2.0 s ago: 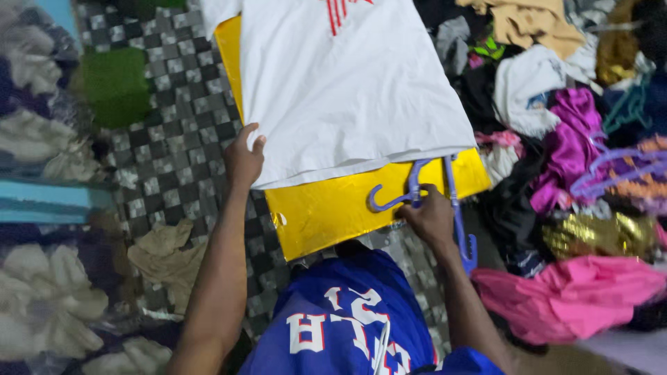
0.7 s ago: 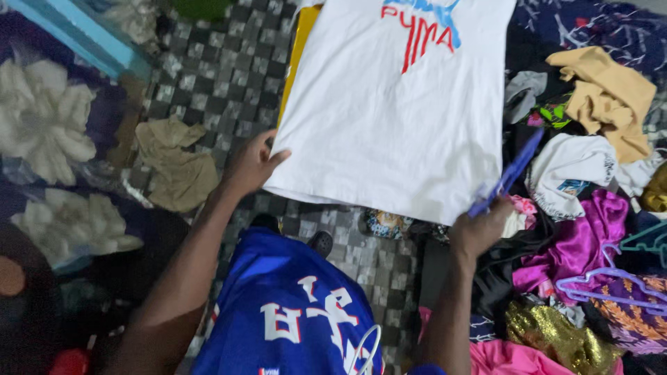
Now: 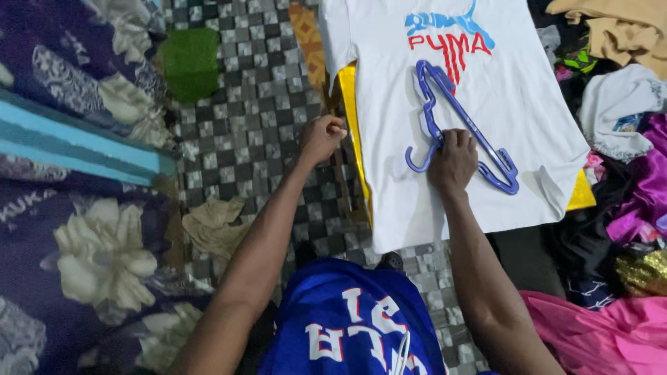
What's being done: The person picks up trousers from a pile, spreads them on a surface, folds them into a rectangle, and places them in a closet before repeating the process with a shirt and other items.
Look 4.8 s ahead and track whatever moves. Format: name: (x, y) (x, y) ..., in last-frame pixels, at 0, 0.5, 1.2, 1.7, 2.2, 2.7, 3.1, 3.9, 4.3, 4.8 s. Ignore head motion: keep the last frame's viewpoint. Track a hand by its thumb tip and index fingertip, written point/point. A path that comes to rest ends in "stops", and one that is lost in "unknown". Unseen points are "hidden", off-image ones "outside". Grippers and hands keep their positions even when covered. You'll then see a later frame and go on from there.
white Puma T-shirt: (459, 104) (446, 90) (458, 34) outside outside (458, 20) (449, 20) (450, 9) stops
dark blue plastic hanger: (459, 130) (452, 120) (459, 48) outside outside outside outside outside outside outside
left hand: (345, 130)/(340, 121) (329, 70)/(330, 60) outside outside outside outside outside outside outside outside
right hand: (442, 148)/(443, 134) (442, 142)/(442, 125) (445, 62)/(447, 48) outside outside outside outside outside outside outside

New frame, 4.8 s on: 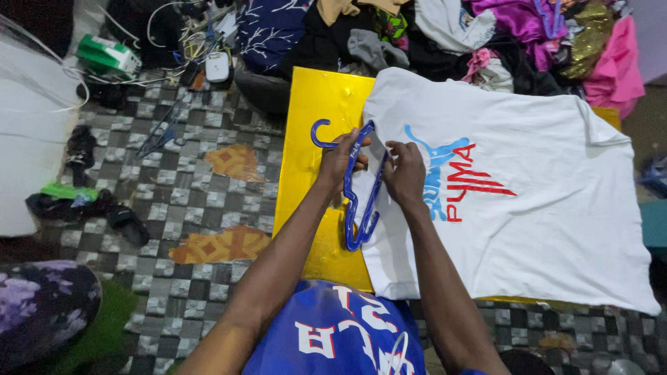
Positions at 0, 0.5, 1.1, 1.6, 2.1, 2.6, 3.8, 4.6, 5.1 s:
white Puma T-shirt: (500, 193) (500, 194) (499, 196) (497, 198) (497, 195) (494, 189) (476, 189) (475, 189) (486, 187)
dark blue plastic hanger: (359, 182) (364, 171) (364, 162) (360, 159) (356, 152) (364, 146) (320, 188) stops
left hand: (355, 131)/(366, 139) (359, 122)/(368, 128) (347, 116)/(358, 123) (342, 117)/(352, 123) (340, 110)/(349, 114) (354, 116)/(359, 122) (274, 137)/(267, 127) (379, 56)/(386, 36) (388, 83)/(394, 91)
right hand: (389, 161)/(389, 145) (384, 194)/(393, 174) (394, 215)/(400, 201) (416, 216)/(425, 205) (385, 222)/(392, 207) (391, 204)/(399, 192) (365, 233)/(371, 224) (345, 262)/(355, 243) (382, 233)/(380, 221)

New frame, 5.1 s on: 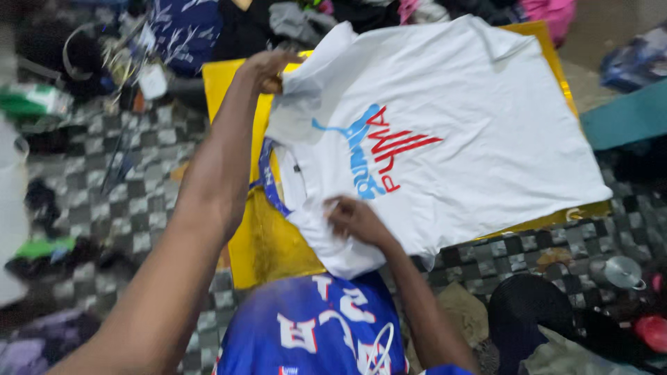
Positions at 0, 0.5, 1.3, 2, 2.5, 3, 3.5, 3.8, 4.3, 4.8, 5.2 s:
white Puma T-shirt: (427, 141) (427, 144) (396, 161) (417, 151) (414, 172) (414, 206) (581, 306) outside outside outside outside
dark blue plastic hanger: (269, 182) (269, 182) (269, 182) (260, 190) (260, 200) (323, 209) outside outside outside outside outside
left hand: (302, 62)/(312, 69) (260, 33)/(253, 34) (271, 83)/(263, 72) (264, 196)/(242, 178) (227, 223)/(218, 218) (287, 301)/(301, 274) (354, 260)/(364, 245) (447, 303)/(451, 288) outside/(633, 366) outside outside
right hand: (330, 217)/(328, 205) (380, 157)/(383, 149) (349, 233)/(358, 223) (431, 268)/(450, 256) (361, 266)/(363, 251) (333, 255)/(340, 242) outside outside outside outside outside

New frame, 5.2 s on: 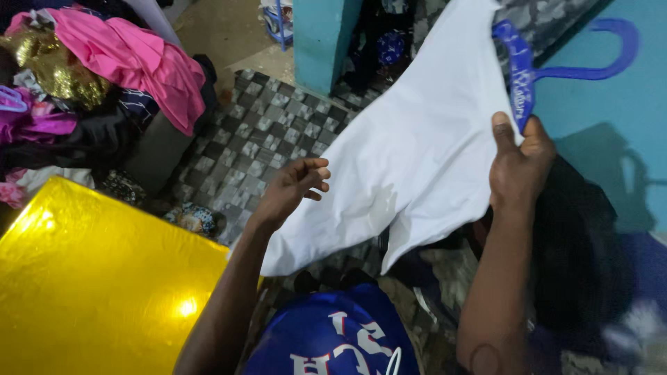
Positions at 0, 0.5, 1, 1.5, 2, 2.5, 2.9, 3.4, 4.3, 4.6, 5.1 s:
white Puma T-shirt: (417, 167) (380, 47) outside outside outside outside outside outside outside outside outside
dark blue plastic hanger: (524, 75) outside outside outside outside outside outside outside outside outside outside
left hand: (321, 173)/(326, 165) outside outside outside outside outside outside outside outside outside outside
right hand: (495, 116)/(498, 129) outside outside outside outside outside outside outside outside outside outside

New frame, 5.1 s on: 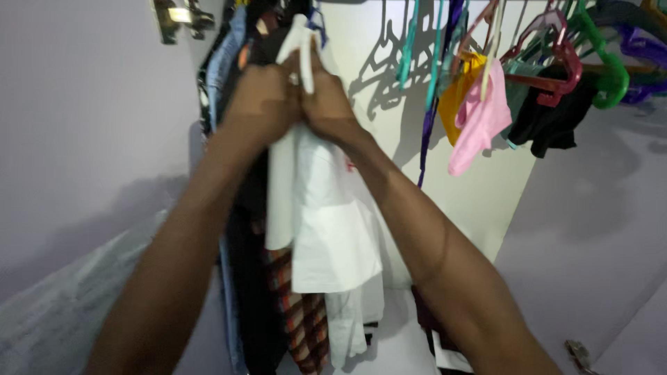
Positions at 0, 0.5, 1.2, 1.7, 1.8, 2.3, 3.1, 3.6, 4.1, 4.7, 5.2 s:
white Puma T-shirt: (333, 208) (317, 196) (313, 188) (315, 191) (314, 191) (325, 187) (321, 246) (345, 305) (345, 305) hidden hidden
light teal plastic hanger: hidden hidden hidden hidden hidden (508, 35) outside outside outside hidden hidden
left hand: (293, 87)/(302, 44) (306, 109)/(281, 90) (295, 176)/(275, 164) (290, 180)/(280, 161) (288, 181)/(279, 162) (278, 184)/(276, 163) (275, 282)/(271, 271) outside outside unknown

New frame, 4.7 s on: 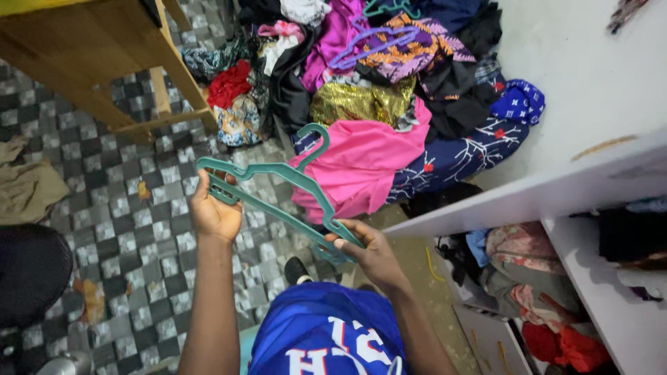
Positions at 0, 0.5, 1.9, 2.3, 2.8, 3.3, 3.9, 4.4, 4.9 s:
light teal plastic hanger: (281, 198) (262, 132) outside outside outside (377, 7) outside outside (415, 36)
dark teal plastic hanger: (391, 8) (391, 8) (391, 8) (391, 8) (391, 8) (391, 8) outside (338, 51) (393, 55)
navy blue garment: (450, 12) (450, 12) (450, 12) (450, 12) (450, 12) outside outside outside (382, 14)
left hand: (203, 172)/(214, 168) (227, 146)/(237, 139) outside outside outside (371, 3)/(368, 9) outside outside outside/(366, 3)
right hand: (341, 243)/(337, 223) (307, 170)/(308, 157) outside outside outside (373, 6)/(375, 10) outside outside (394, 21)/(401, 28)

